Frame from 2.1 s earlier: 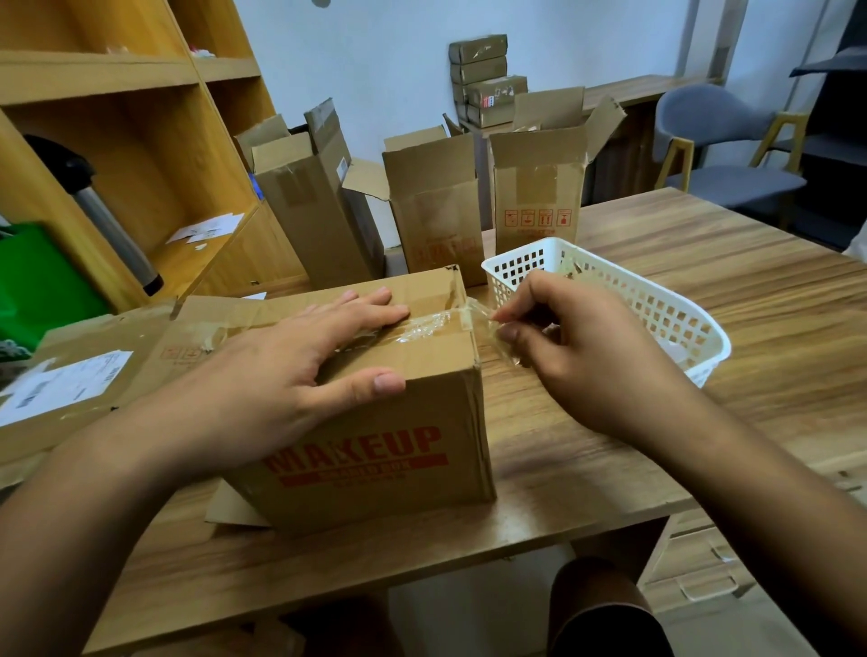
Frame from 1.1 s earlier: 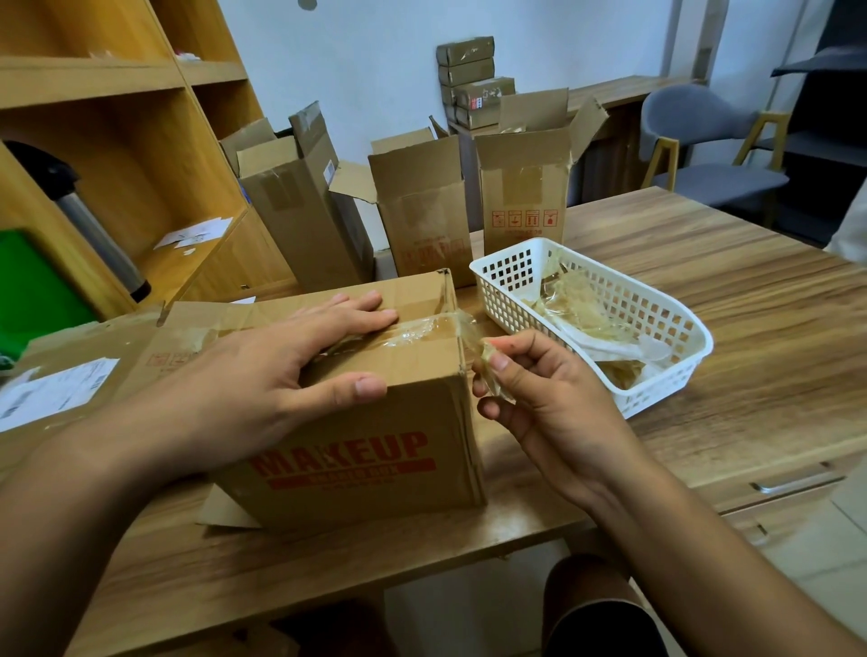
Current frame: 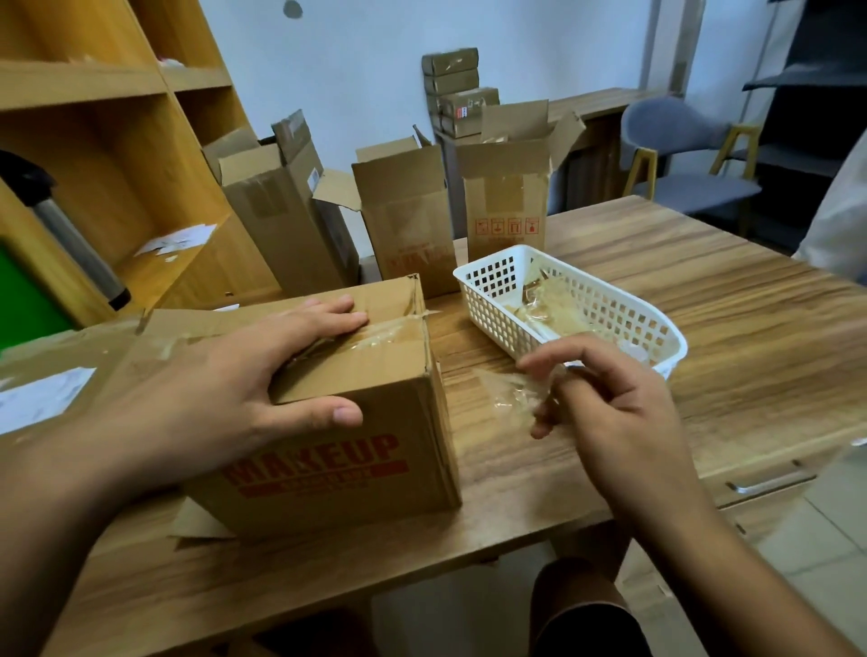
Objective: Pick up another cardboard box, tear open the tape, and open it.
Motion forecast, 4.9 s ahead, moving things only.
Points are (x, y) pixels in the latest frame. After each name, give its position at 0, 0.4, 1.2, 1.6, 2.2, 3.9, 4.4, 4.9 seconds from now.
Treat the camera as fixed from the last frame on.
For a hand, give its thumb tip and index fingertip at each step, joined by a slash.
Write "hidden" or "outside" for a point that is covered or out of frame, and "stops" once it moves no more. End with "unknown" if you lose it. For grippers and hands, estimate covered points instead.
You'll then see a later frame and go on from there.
cardboard box with red MAKEUP print: (325, 417) (300, 425) (298, 424) (296, 422) (303, 416) (269, 407) (268, 403) (316, 393)
strip of clear packing tape: (515, 393) (533, 266) (537, 330) hidden hidden hidden hidden hidden
left hand: (358, 414)/(378, 296) (353, 418)/(377, 301) (354, 411)/(377, 298) (353, 410)/(378, 301) (354, 380)/(356, 285) unknown
right hand: (563, 370)/(532, 379) (556, 251)/(540, 256) (543, 323)/(557, 340) (560, 297)/(563, 290) (369, 362)/(376, 302) (397, 415)/(395, 403) (394, 444)/(397, 418) (485, 293)/(446, 292)

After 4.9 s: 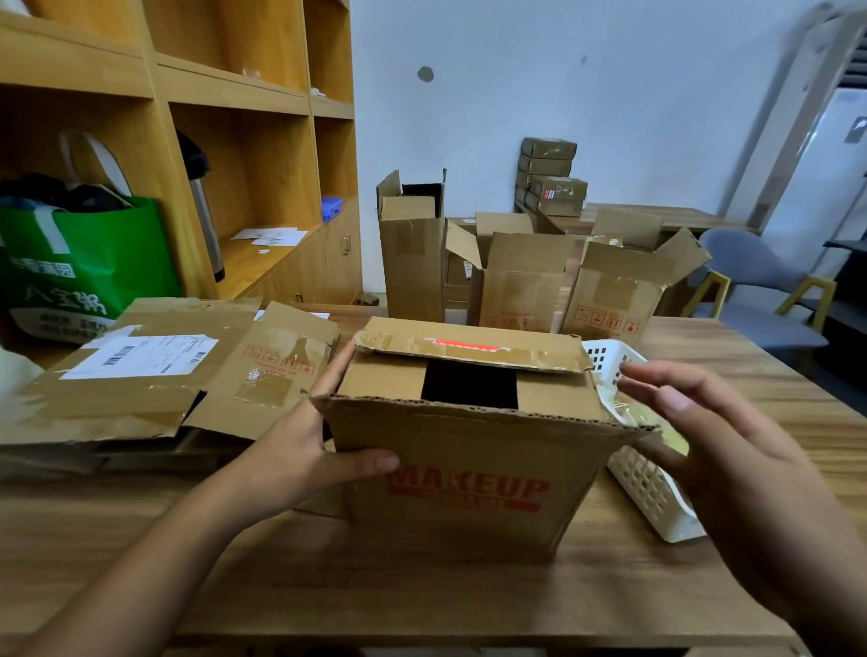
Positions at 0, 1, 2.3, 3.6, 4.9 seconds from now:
cardboard box with red MAKEUP print: (467, 436) (473, 458) (478, 490) (477, 472) (464, 481)
left hand: (396, 466)/(364, 332) (332, 465)/(358, 425) (414, 470)/(405, 465) (410, 439)/(386, 471) (415, 436)/(449, 409)
right hand: (671, 401)/(624, 387) (585, 528)/(588, 473) (590, 453)/(578, 436) (628, 504)/(658, 441) outside/(306, 552)

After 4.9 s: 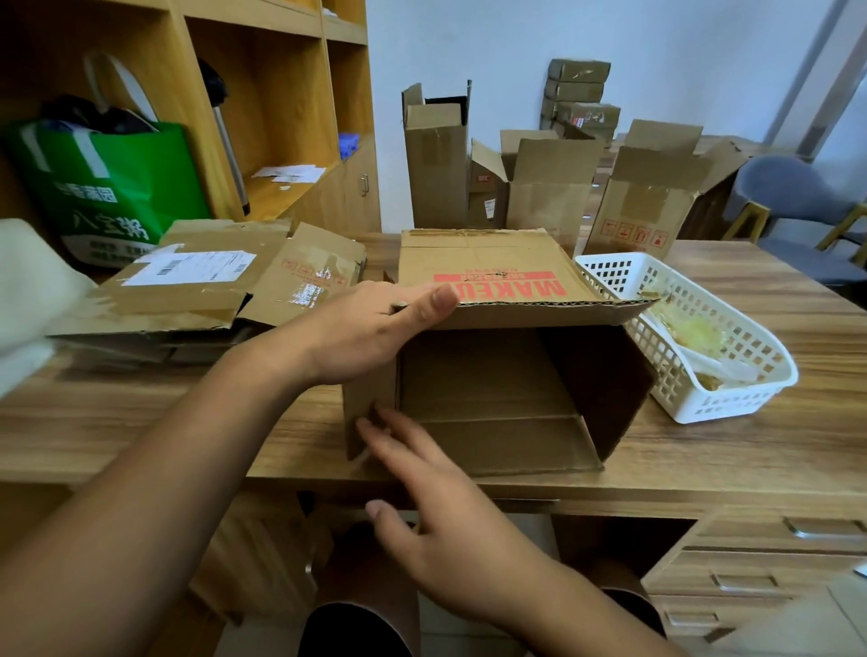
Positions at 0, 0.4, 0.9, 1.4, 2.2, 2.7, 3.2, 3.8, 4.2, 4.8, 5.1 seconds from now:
cardboard box with red MAKEUP print: (494, 339) (497, 335) (495, 340) (494, 337) (489, 377) (474, 389) (486, 390) (501, 382) (426, 268) (216, 248) (230, 295)
left hand: (454, 278)/(479, 285) (467, 328)/(478, 304) (444, 409)/(477, 307) (434, 306)/(428, 257) (475, 385)/(468, 329) (477, 409)/(472, 356) (422, 380)/(394, 338) (393, 373)/(362, 325) (225, 221)/(211, 162) (94, 209)/(99, 194) (145, 286)/(151, 278)
right hand: (365, 491)/(357, 403) (410, 472)/(378, 424) (668, 281)/(644, 258) (550, 298)/(569, 276) (573, 370)/(575, 332) (531, 390)/(536, 353) (551, 391)/(571, 348) (612, 404)/(613, 361) (558, 266)/(568, 215) (283, 225)/(296, 206) (294, 279)/(296, 259)

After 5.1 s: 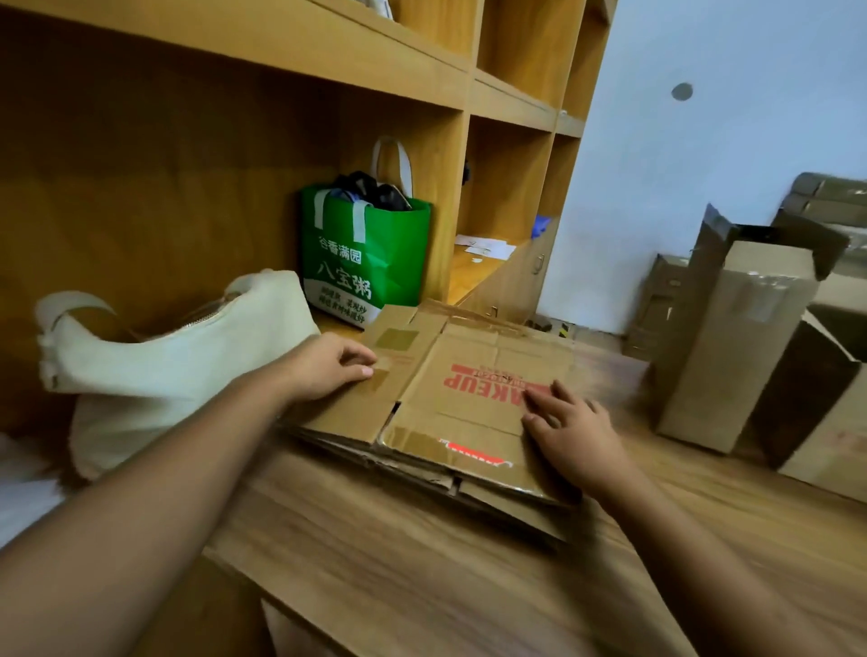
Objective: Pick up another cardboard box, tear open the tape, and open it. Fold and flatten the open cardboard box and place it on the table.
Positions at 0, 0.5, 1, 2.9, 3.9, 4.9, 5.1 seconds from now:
cardboard box with red MAKEUP print: (440, 393) (444, 413) (472, 376) (472, 346) stops
left hand: (374, 368)/(378, 357) (395, 393)/(379, 379) (449, 355)/(454, 334) unknown
right hand: (525, 408)/(526, 379) (520, 431)/(521, 403) (579, 391)/(569, 365) outside outside unknown

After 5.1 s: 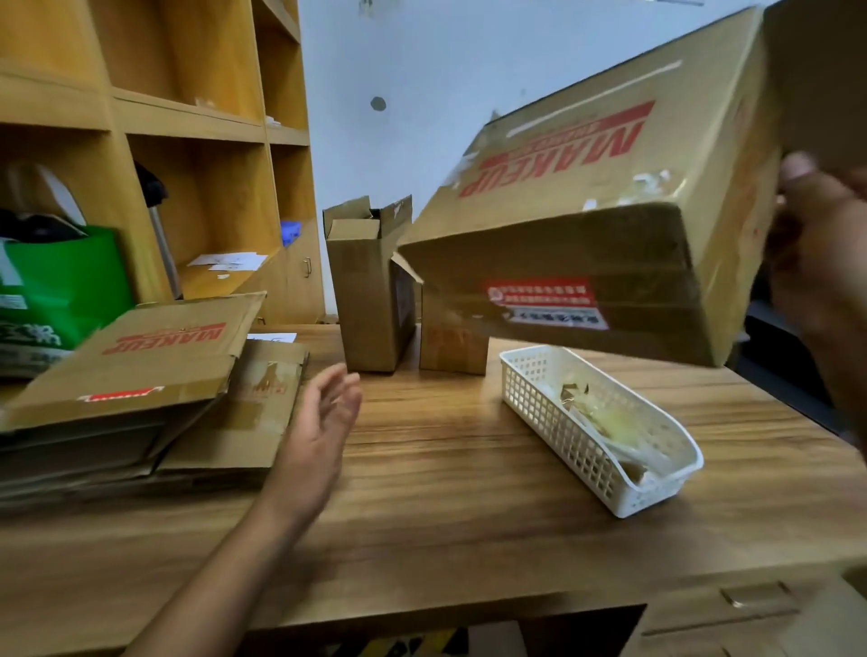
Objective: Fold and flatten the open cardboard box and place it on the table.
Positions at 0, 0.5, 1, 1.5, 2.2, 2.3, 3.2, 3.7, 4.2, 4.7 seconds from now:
MAKEUP cardboard box with red and white sticker: (603, 210) (391, 413) (391, 459) (395, 457) (423, 446) (426, 443) (427, 443) (429, 450) (445, 447) (454, 451)
white plastic basket: (599, 427) (599, 427) (599, 427) (599, 427) (656, 416) (666, 417) (673, 434) stops
left hand: (346, 377)/(343, 355) (248, 354)/(272, 336) (323, 415)/(328, 389) (327, 411)/(325, 388) (369, 407)/(349, 388) (377, 405)/(354, 385) (369, 409)/(364, 385) (461, 431)/(466, 390) (449, 429)/(471, 401) (455, 430)/(476, 401)
right hand: (787, 160)/(781, 167) (526, 391)/(515, 379) (490, 432)/(496, 422) (591, 449)/(586, 417) (638, 448)/(648, 439) (645, 447)/(655, 440) (576, 456)/(564, 436) (537, 498)/(520, 456) (537, 504)/(524, 480) (537, 492)/(525, 476)

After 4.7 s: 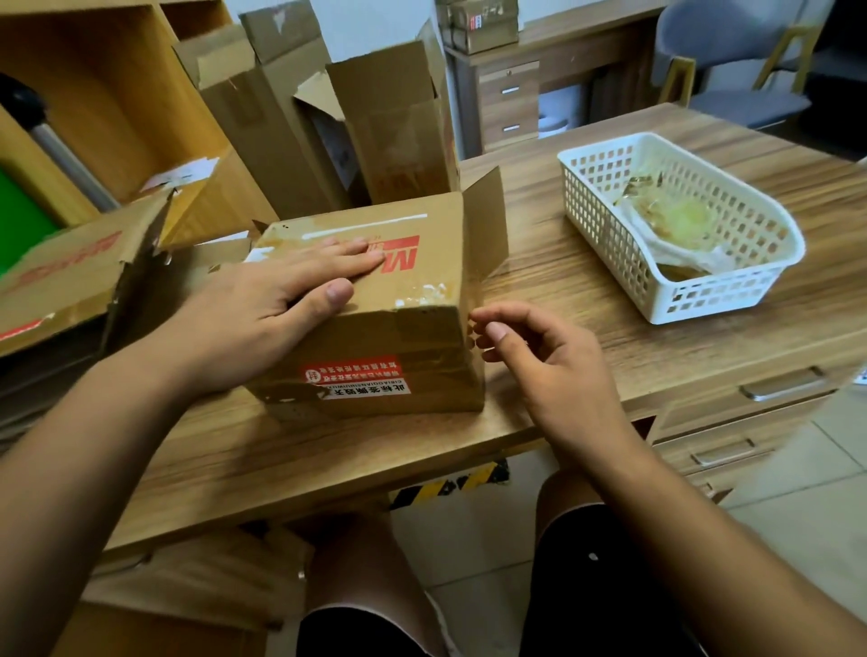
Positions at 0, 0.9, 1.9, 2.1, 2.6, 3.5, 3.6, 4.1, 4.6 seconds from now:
left hand: (348, 276)/(386, 237) (342, 274)/(381, 235) (324, 279)/(367, 254) stops
right hand: (494, 329)/(474, 315) (503, 320)/(489, 292) (505, 330)/(491, 304) (503, 333)/(487, 308) (496, 337)/(482, 311) (481, 345)/(463, 295) (487, 335)/(464, 292) (495, 280)/(475, 266) (495, 249)/(480, 232)

